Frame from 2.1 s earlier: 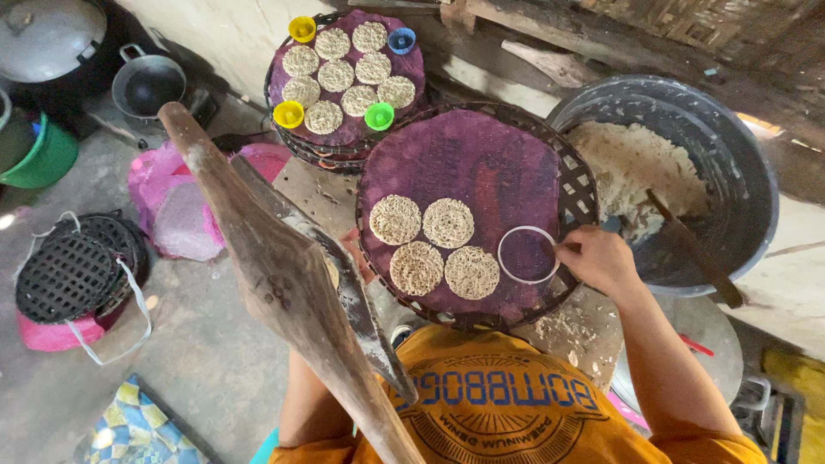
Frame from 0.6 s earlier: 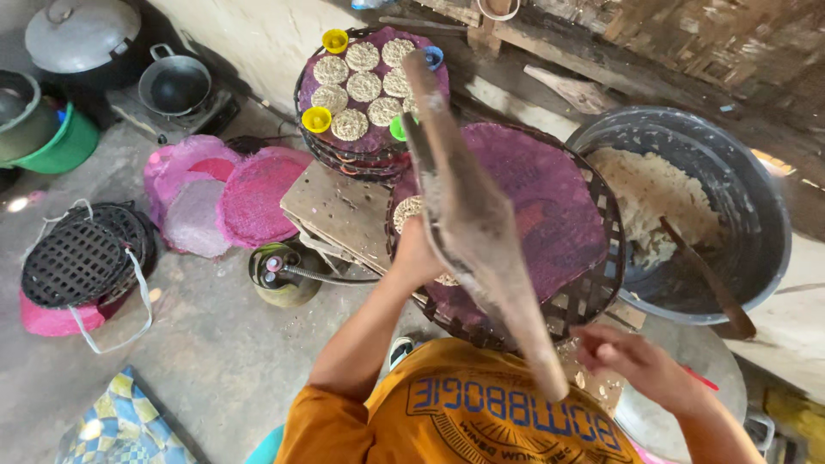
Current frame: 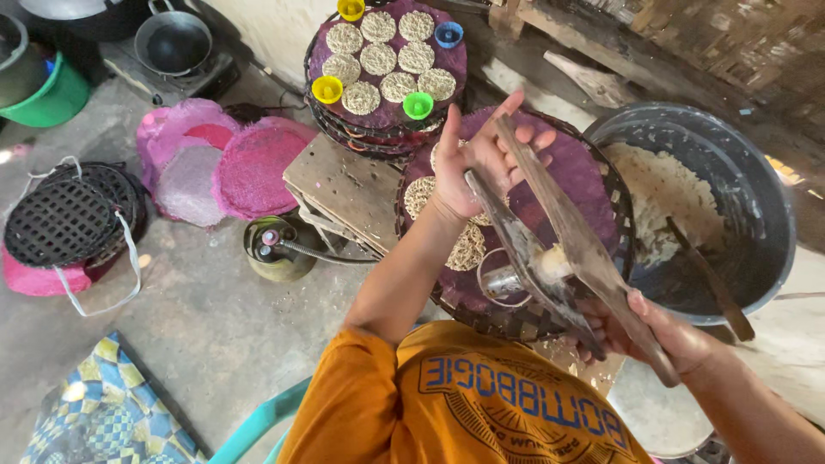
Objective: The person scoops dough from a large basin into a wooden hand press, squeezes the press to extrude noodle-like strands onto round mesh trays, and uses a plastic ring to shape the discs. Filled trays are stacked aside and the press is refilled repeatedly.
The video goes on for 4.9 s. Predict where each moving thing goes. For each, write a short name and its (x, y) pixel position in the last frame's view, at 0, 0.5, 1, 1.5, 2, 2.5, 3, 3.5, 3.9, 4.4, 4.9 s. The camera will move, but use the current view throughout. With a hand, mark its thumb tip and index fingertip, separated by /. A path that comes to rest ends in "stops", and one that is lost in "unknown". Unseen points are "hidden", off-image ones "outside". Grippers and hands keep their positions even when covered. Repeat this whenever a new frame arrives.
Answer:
wooden press plunger: (583, 251) (571, 266) (565, 245) (544, 273) (562, 277) (474, 210) (370, 230) (385, 223) (391, 220) (563, 206) (582, 217)
wooden press base with metal barrel: (531, 264) (530, 279) (528, 251) (517, 280) (531, 285) (454, 228) (404, 252) (421, 251) (425, 249) (531, 205) (557, 235)
white plastic ring: (505, 277) (505, 277) (505, 277) (505, 277) (505, 277) (505, 277) (503, 280) (534, 228) (525, 234) stops
left hand: (447, 108)/(521, 95) (455, 143)/(494, 137) (459, 112)/(497, 114) (449, 147)/(478, 156) (459, 141)/(502, 147) (500, 234)/(487, 212) (426, 232)/(412, 208) (440, 227)/(426, 204) (441, 231)/(429, 208) (528, 214)/(531, 142) (480, 92)/(528, 93)
right hand: (637, 293)/(572, 304) (623, 304)/(593, 321) (603, 285)/(592, 313) (584, 315)/(574, 334) (607, 321)/(595, 337) (544, 266)/(535, 254) (529, 271)/(539, 271) (561, 225)/(569, 223) (557, 226)/(564, 226) (594, 246)/(551, 266) (628, 244)/(609, 276)

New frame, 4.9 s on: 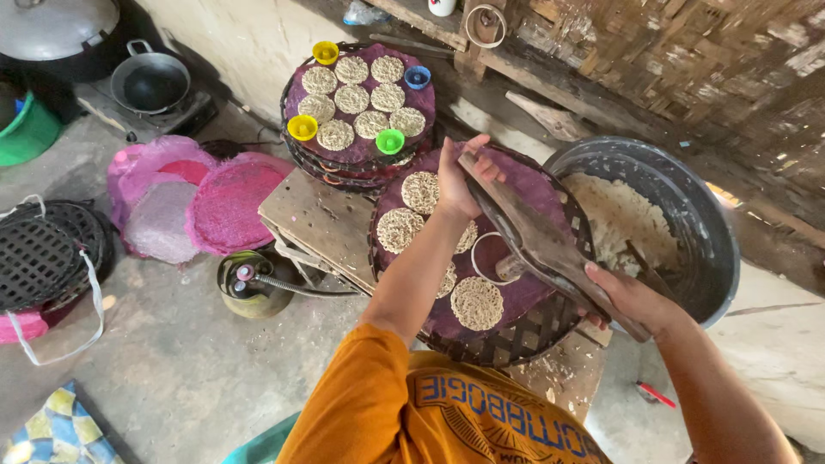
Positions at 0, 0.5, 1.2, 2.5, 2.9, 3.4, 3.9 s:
wooden press plunger: (548, 242) (521, 232) (539, 229) (620, 310) (729, 427) (703, 253) (655, 247)
wooden press base with metal barrel: (526, 260) (506, 247) (519, 239) (572, 311) (532, 288) (546, 205) (534, 222)
wooden spatula: (651, 273) (651, 273) (651, 273) (651, 273) (651, 273) (655, 262) (658, 256)
left hand: (446, 129)/(490, 130) (433, 107)/(475, 114) (515, 182)/(517, 172) (541, 323)/(537, 306) (524, 306)/(532, 278) (582, 232)/(594, 203) (578, 235)/(576, 210)
right hand: (592, 266)/(578, 298) (556, 261)/(554, 294) (574, 269)/(564, 295) (590, 307)/(631, 262) (766, 358)/(808, 349) (722, 295)/(747, 268) (660, 278)/(654, 256)

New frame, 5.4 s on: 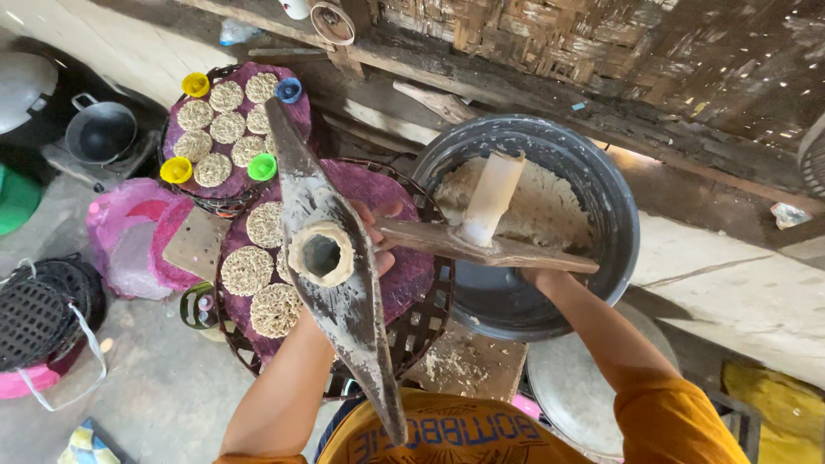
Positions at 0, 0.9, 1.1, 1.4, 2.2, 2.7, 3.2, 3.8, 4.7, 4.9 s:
wooden press plunger: (480, 238) (471, 304) (498, 289) (530, 288) (514, 291) (504, 294) (498, 285) (509, 308) (496, 285) (497, 282)
wooden press base with metal barrel: (324, 255) (408, 241) (475, 220) (527, 231) (489, 235) (488, 239) (460, 220) (485, 237) (472, 219) (469, 217)
wooden spatula: hidden (585, 237) (649, 209) (661, 183) (587, 157) (570, 190) (568, 215) (622, 158) (599, 154) (582, 141)
left hand: (391, 251)/(371, 230) (434, 261)/(431, 230) (483, 234)/(482, 209) (518, 231)/(519, 192) (491, 228)/(489, 198) (491, 237)/(487, 218) (471, 212)/(470, 192) (495, 237)/(495, 208) (473, 210)/(465, 187) (471, 210)/(467, 190)
right hand: (500, 251)/(498, 239) (606, 249)/(603, 246) (688, 222)/(698, 242) (723, 177)/(725, 179) (636, 164)/(656, 138) (573, 201)/(573, 177) (613, 198)/(634, 177) (530, 213)/(544, 193) (537, 193)/(536, 172) (601, 140)/(631, 111)

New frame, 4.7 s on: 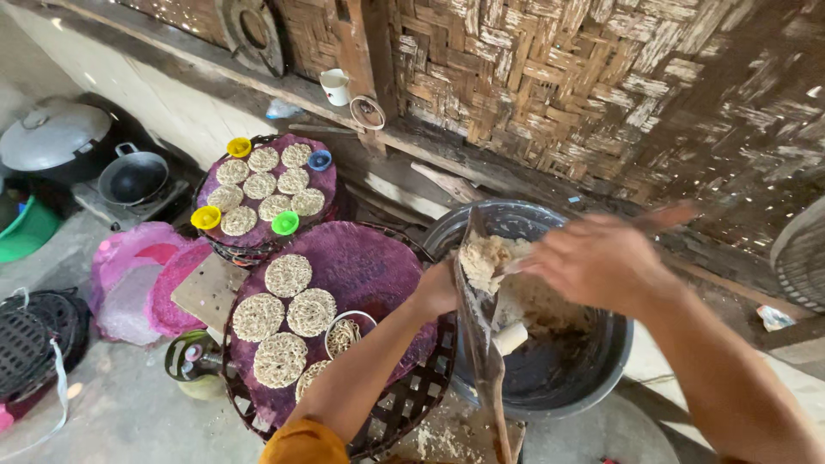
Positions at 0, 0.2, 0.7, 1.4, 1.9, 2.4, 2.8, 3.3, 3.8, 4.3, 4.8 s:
wooden press plunger: (495, 358) (496, 355) (501, 367) (491, 360) (498, 376) (517, 348) (508, 344) (508, 342) (512, 341) (491, 342) (433, 293)
wooden press base with metal barrel: (474, 290) (472, 288) (481, 296) (450, 283) (482, 299) (482, 283) (481, 285) (479, 279) (487, 275) (467, 268) (294, 235)
wooden spatula: (593, 238) (579, 225) (598, 258) (579, 271) (602, 252) (551, 262) (565, 297) (569, 321) (569, 309) (561, 291) (596, 342)
left hand: (476, 282)/(470, 260) (475, 282)/(472, 263) (481, 295)/(480, 279) (460, 266)/(469, 254) (487, 306)/(488, 278) (493, 280)/(494, 254) (491, 279)/(489, 247) (488, 267)/(484, 238) (489, 263)/(487, 247) (478, 264)/(476, 238) (320, 237)/(331, 219)
right hand: (538, 268)/(538, 250) (594, 227)/(619, 206) (524, 284)/(533, 267) (585, 277)/(595, 263) (524, 286)/(531, 269) (573, 284)/(569, 267) (580, 314)/(581, 296) (554, 312)/(565, 301) (554, 297)/(564, 286) (559, 290)/(567, 274) (547, 307)/(555, 314)

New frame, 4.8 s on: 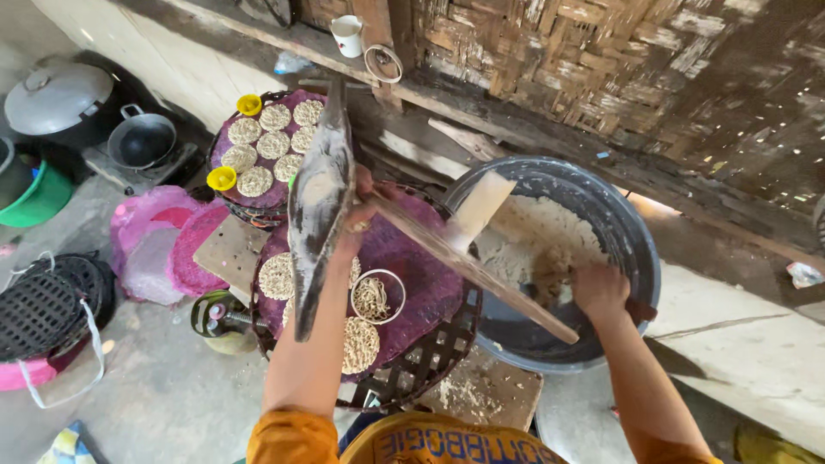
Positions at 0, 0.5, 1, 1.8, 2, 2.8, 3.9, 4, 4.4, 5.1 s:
wooden press plunger: (460, 251) (515, 317) (426, 292) (436, 247) (415, 259) (437, 256) (446, 282) (444, 285) (415, 233) (224, 305)
wooden press base with metal barrel: (318, 193) (347, 296) (383, 288) (383, 261) (359, 288) (411, 279) (417, 297) (417, 300) (401, 243) (278, 339)
white plastic ring: (378, 296) (378, 296) (378, 296) (378, 296) (378, 296) (378, 296) (378, 296) (378, 296) (378, 296) (402, 298)
wooden spatula: (619, 299) (614, 315) stops
left hand: (345, 196)/(355, 177) (338, 326)/(361, 273) (389, 310)/(391, 276) (356, 277)/(392, 207) (283, 220)/(307, 115) (310, 166)/(327, 165) (338, 182)/(361, 187) (333, 182)/(363, 181) (416, 263)/(416, 233) (253, 295)/(267, 271)
right hand: (568, 266)/(576, 273) (571, 345)/(489, 303) (423, 355)/(440, 264) (460, 334)/(434, 281) (491, 344)/(438, 303) (491, 305)/(484, 313) (486, 336)/(487, 343) (491, 340)/(485, 347) (442, 297)/(430, 260) (433, 291)/(444, 290)

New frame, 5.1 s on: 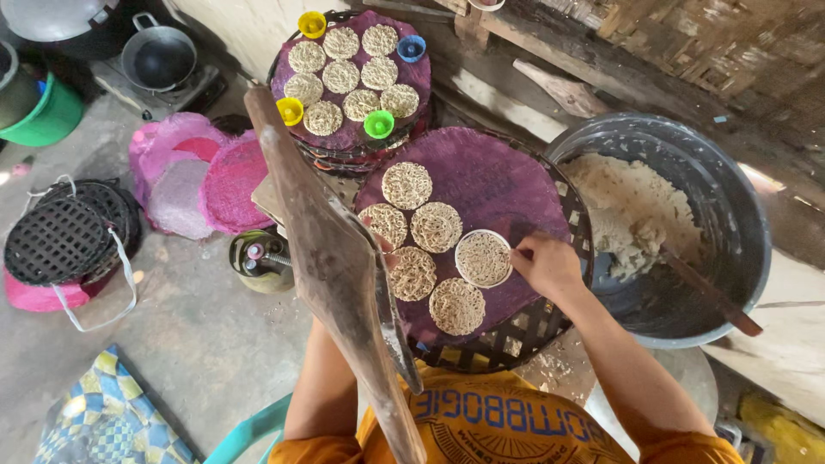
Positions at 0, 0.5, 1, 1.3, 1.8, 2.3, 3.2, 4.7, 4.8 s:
wooden press plunger: (329, 258) (330, 257) (332, 259) (348, 256) (355, 269) (538, 243) (517, 279) (549, 278) (542, 245)
wooden press base with metal barrel: (384, 296) (381, 292) (385, 297) (399, 303) (405, 308) (497, 259) (491, 294) (515, 291) (507, 263)
white plastic ring: (483, 258) (543, 252) (479, 309) stops
left hand: (361, 250)/(368, 223) (362, 258)/(367, 228) (369, 259)/(373, 227) (379, 259)/(382, 225) (388, 271)/(391, 235) (502, 287)/(500, 221) (386, 165)/(422, 152) (418, 193)/(474, 183) (495, 278)/(514, 230)
right hand: (511, 252)/(519, 252) (571, 252)/(579, 252) (583, 239)/(597, 239) (584, 250)/(581, 245) (521, 358)/(509, 352) (572, 325)/(524, 324) (567, 303)/(559, 343) (596, 327)/(585, 351) (579, 313)/(569, 334)

